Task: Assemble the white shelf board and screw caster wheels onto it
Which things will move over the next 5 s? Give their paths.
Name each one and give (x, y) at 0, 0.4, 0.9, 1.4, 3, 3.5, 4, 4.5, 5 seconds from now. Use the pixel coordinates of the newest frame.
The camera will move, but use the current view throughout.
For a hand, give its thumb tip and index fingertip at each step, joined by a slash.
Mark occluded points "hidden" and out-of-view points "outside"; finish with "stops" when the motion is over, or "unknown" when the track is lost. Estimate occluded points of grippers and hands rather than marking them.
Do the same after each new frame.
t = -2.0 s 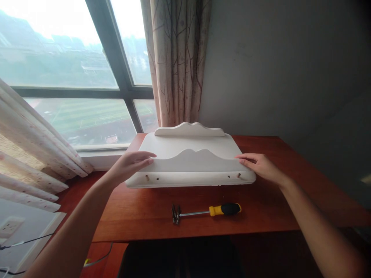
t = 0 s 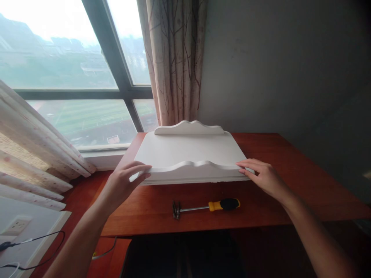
white shelf board with casters: (190, 151) (190, 151) (190, 151) (190, 151) (194, 128) hidden hidden (192, 155) (191, 156)
white scalloped rail: (194, 171) (193, 170) (194, 171) (194, 171) (196, 149) hidden hidden (195, 189) (194, 190)
left hand: (150, 175)/(151, 169) (151, 175)/(151, 169) (148, 176)/(151, 169) (148, 178)/(151, 170) (135, 137)/(132, 140) unknown

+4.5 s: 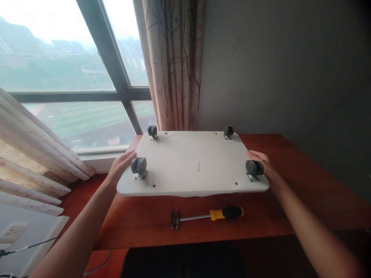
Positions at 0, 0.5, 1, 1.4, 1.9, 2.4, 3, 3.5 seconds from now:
yellow and black screwdriver: (217, 215) (217, 215) (217, 215) (217, 213) (223, 210) (227, 214) (237, 215) (242, 219)
left hand: (137, 154)/(139, 152) (136, 155)/(140, 156) (107, 197)/(109, 191) (175, 232)/(177, 221) (180, 223)/(181, 212) (184, 231)/(189, 228) (178, 220)/(182, 215) (189, 213)/(188, 214)
right hand: (245, 151)/(245, 156) (244, 151)/(242, 154) (267, 187)/(262, 173) (226, 216)/(215, 211) (231, 214)/(224, 207) (235, 219)/(228, 213) (248, 214)/(239, 212) (251, 228)/(243, 217)

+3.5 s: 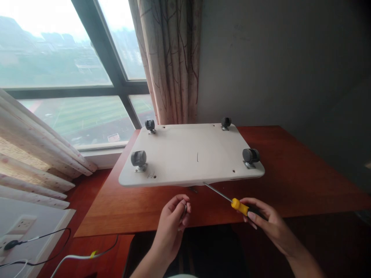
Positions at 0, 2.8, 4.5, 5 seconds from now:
yellow and black screwdriver: (239, 205) (253, 146) (256, 149) (257, 150)
metal screw: (186, 207) (236, 167) (232, 173) (232, 173)
left hand: (188, 200)/(188, 202) (231, 171)/(238, 171) (158, 199)/(167, 191) (158, 199)/(167, 192)
right hand: (247, 213)/(240, 204) (253, 134)/(249, 112) (265, 127)/(260, 117) (263, 131)/(264, 116)

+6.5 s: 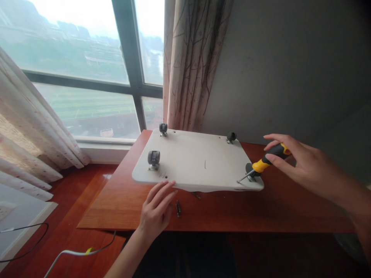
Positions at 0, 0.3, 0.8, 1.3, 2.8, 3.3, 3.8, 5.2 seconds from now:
left hand: (167, 200)/(178, 194) (167, 200)/(177, 195) (167, 200)/(177, 196) (168, 200)/(178, 196) (168, 200)/(178, 197) (168, 200)/(177, 197) (168, 200)/(177, 197) (188, 206)/(197, 199)
right hand: (267, 155)/(264, 140) (265, 157)/(262, 145) (272, 157)/(260, 148) unknown

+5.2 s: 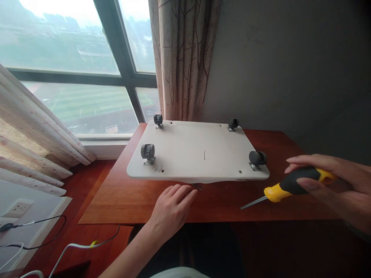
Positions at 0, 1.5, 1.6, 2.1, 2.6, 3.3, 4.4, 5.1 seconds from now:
yellow and black screwdriver: hidden (255, 188) (254, 188) (248, 188) (254, 113) (230, 101) (230, 103) (230, 104)
metal screw: hidden (209, 207) (210, 206) (212, 209) (223, 142) hidden (221, 125) (221, 125)
left hand: (187, 199)/(196, 192) (208, 209)/(211, 208) (208, 209)/(212, 209) (211, 212)/(213, 211) (222, 144)/(223, 145) (221, 123)/(221, 122) (199, 155)/(200, 153) (172, 191)/(183, 177)

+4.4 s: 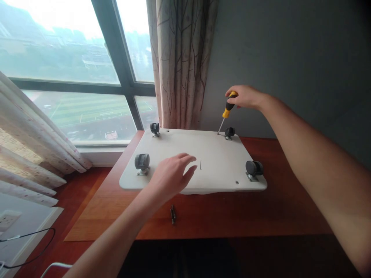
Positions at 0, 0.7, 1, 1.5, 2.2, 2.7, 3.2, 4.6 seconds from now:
left hand: (194, 165)/(196, 162) (167, 204)/(179, 189) stops

